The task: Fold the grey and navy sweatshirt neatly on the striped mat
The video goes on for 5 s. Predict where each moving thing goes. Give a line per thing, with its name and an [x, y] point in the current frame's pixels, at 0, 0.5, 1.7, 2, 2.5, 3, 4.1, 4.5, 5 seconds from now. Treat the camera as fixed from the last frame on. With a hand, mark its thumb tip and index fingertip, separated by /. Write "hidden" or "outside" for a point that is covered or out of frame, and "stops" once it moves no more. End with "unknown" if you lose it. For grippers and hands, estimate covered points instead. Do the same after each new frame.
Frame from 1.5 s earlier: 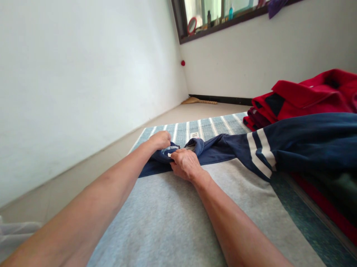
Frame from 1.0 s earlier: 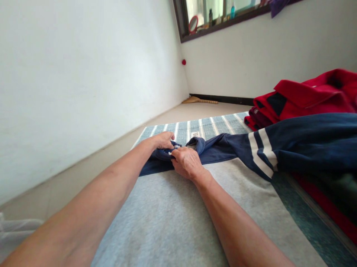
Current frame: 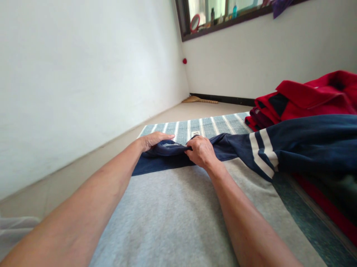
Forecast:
grey and navy sweatshirt: [181, 215] [181, 214] [184, 214] [184, 213] [182, 210] stops
left hand: [176, 137]/[174, 143] [173, 132]/[172, 137] [172, 134]/[168, 136] [171, 137]/[166, 134] [170, 135]/[161, 135] [169, 132]/[162, 138] [172, 144]/[171, 137] [201, 143]/[205, 137] [214, 143]/[214, 135]
right hand: [187, 150]/[188, 150] [187, 148]/[189, 149] [199, 148]/[199, 144] [199, 149]/[199, 146] [199, 149]/[199, 146] [199, 149]/[199, 147] [200, 146]/[204, 143] [212, 140]/[210, 137] [224, 139]/[224, 129]

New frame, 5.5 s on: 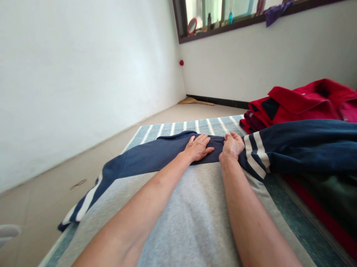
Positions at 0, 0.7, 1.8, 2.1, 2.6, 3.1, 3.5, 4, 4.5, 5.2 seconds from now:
grey and navy sweatshirt: [178, 211] [178, 222] [185, 226] [182, 239] [178, 263] [176, 248] [178, 244] [183, 245] [180, 241] [183, 239]
left hand: [215, 149]/[212, 139] [211, 192]/[204, 172] [202, 193]/[191, 173] [217, 214]/[207, 189] outside outside outside/[235, 252] outside/[233, 256] outside/[226, 256] outside/[226, 234]
right hand: [227, 137]/[229, 132] [221, 141]/[221, 134] unknown

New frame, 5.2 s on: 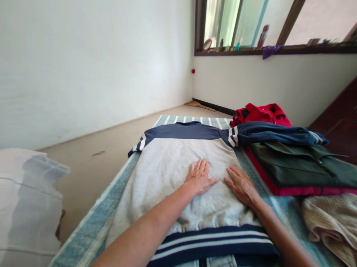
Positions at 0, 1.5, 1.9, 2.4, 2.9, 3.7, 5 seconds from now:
left hand: [217, 179]/[208, 164] [205, 185]/[200, 171] [200, 186]/[201, 172] [152, 167]/[147, 166] [146, 168]/[148, 173] unknown
right hand: [225, 178]/[226, 169] [206, 171]/[205, 170] [196, 166]/[191, 169] [194, 168]/[191, 171] [195, 168]/[191, 170] [194, 168]/[191, 171] [195, 169]/[193, 174]

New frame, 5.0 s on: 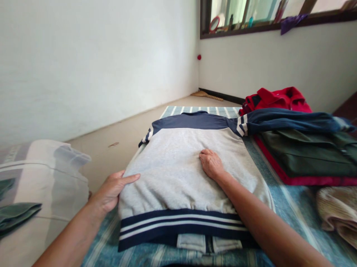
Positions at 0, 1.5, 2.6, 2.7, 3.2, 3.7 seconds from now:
left hand: [144, 178]/[142, 174] [145, 180]/[144, 178] [147, 199]/[142, 192] [147, 205]/[143, 192] [142, 209]/[138, 186] [145, 198]/[139, 180]
right hand: [202, 158]/[200, 162] [197, 162]/[199, 161] [198, 196]/[198, 193] [201, 226]/[196, 219] [208, 249]/[196, 239] [204, 247]/[199, 244]

